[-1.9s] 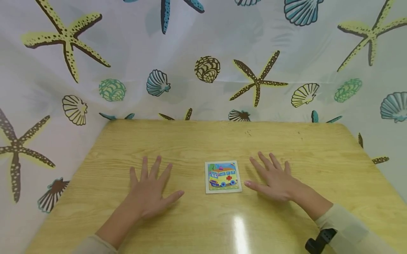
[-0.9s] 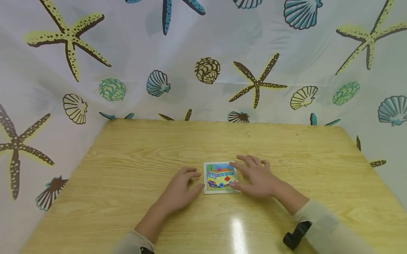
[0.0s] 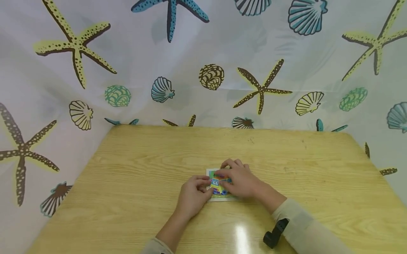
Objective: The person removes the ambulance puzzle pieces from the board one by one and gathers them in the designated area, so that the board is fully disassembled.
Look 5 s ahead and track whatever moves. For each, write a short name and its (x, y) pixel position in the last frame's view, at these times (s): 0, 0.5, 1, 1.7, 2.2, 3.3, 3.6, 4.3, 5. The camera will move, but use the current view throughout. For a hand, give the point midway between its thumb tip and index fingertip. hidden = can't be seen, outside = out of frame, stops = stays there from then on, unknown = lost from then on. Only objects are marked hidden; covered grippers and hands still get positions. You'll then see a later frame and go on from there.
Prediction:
green and blue corner puzzle piece: (213, 175) (213, 175) (213, 174) (214, 173) (216, 173) (236, 172) (242, 171) stops
right hand: (205, 173) (201, 171) (200, 171) (201, 169) (205, 167) (224, 167) (230, 165) (234, 167) (225, 161)

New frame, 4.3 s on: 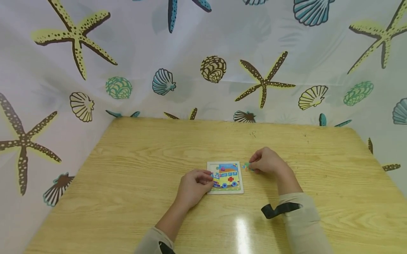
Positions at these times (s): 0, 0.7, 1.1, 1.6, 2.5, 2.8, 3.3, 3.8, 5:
blue puzzle piece with red siren: (224, 168) (224, 168) (224, 168) (223, 167) (223, 166) (223, 165) (227, 165) (236, 164) (261, 165)
right hand: (235, 161) (226, 156) (214, 161) (207, 164) (209, 161) (211, 160) (215, 159) (224, 158) (245, 159)

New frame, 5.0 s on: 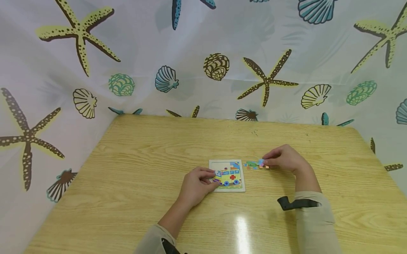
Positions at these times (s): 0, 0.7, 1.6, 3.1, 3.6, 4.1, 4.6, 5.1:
blue corner puzzle piece with orange stripe: (235, 166) (235, 166) (235, 166) (238, 166) (237, 165) (246, 165) (258, 163) (270, 162)
right hand: (247, 157) (248, 158) (233, 158) (221, 167) (223, 161) (232, 160) (242, 157) (253, 156)

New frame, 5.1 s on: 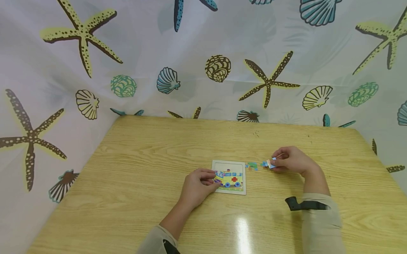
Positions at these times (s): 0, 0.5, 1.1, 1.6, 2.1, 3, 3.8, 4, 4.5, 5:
blue corner puzzle piece with orange stripe: (271, 163) (281, 164) (284, 166) stops
puzzle piece with ambulance windshield: (220, 175) (220, 175) (220, 175) (220, 175) (220, 175) (220, 175) (218, 176) (218, 176) (218, 174) (229, 173)
right hand: (254, 157) (263, 157) (267, 160) (258, 154) (239, 155) (216, 164) (208, 171) (208, 171) (210, 167) (218, 166)

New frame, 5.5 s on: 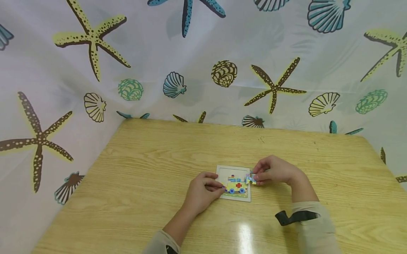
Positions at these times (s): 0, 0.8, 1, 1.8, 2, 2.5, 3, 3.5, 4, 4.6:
puzzle piece with ambulance windshield: (251, 179) (257, 183) stops
yellow puzzle piece with blue windows: (232, 181) (232, 181) (232, 181) (232, 181) (232, 181) (233, 180) (233, 179) (234, 179) (242, 176) (260, 175)
right hand: (238, 172) (245, 176) (242, 173) (221, 172) (219, 174) (220, 175) (219, 172) (221, 169) (231, 168) (246, 168)

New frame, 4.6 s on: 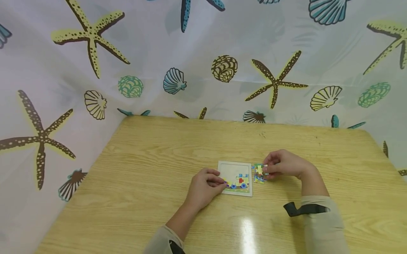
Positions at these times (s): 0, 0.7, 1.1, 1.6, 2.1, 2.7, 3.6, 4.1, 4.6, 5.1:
yellow puzzle piece with blue windows: (261, 171) (275, 175) (276, 177) stops
puzzle piece with red cross: (242, 179) (242, 179) (242, 179) (242, 179) (242, 179) (242, 179) (245, 175) (256, 175) (271, 173) (282, 174)
right hand: (247, 164) (259, 169) (260, 171) (253, 166) (239, 166) (231, 174) (234, 168) (242, 168) (255, 167) (266, 167)

